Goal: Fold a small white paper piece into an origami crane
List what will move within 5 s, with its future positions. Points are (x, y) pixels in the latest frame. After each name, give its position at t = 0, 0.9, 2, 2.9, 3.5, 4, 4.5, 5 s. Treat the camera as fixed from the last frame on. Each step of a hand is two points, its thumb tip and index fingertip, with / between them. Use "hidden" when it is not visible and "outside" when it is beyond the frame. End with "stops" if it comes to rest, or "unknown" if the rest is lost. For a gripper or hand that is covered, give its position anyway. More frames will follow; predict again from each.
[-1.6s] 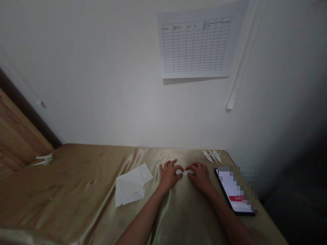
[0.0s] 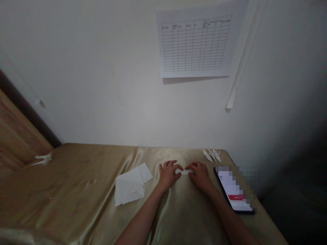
small white folded origami paper: (184, 172) (183, 172) (183, 165) (184, 166) stops
left hand: (180, 174)/(183, 170) (180, 175)/(184, 170) (181, 170)/(182, 169) stops

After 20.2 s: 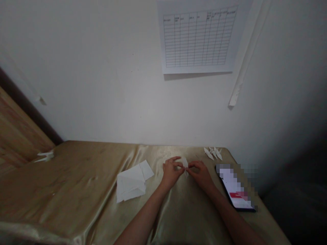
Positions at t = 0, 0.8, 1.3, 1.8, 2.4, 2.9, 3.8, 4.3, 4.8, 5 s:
small white folded origami paper: (185, 165) (186, 166) (186, 167) (187, 169) (187, 171) (186, 171) (187, 174) stops
left hand: (183, 169)/(184, 168) (185, 168)/(185, 168) (184, 169)/(185, 168) (184, 168)/(185, 169) (186, 171)/(185, 172) (185, 173)/(183, 166) (185, 174)/(185, 167) (187, 174)/(186, 166) (190, 182)/(185, 165) (190, 184)/(185, 165)

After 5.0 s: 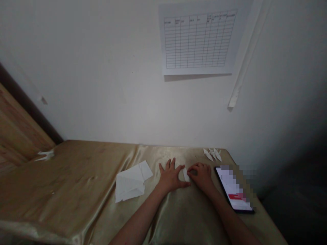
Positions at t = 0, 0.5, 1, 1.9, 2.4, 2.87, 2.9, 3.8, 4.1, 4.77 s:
left hand: (190, 185)/(184, 166) (187, 175)/(184, 166) (190, 181)/(184, 167) (182, 175)/(178, 174) (184, 180)/(184, 176) (186, 179)/(186, 174) (186, 178)/(186, 174) (185, 175)/(185, 174) (184, 173)/(183, 172) (183, 172)/(182, 172)

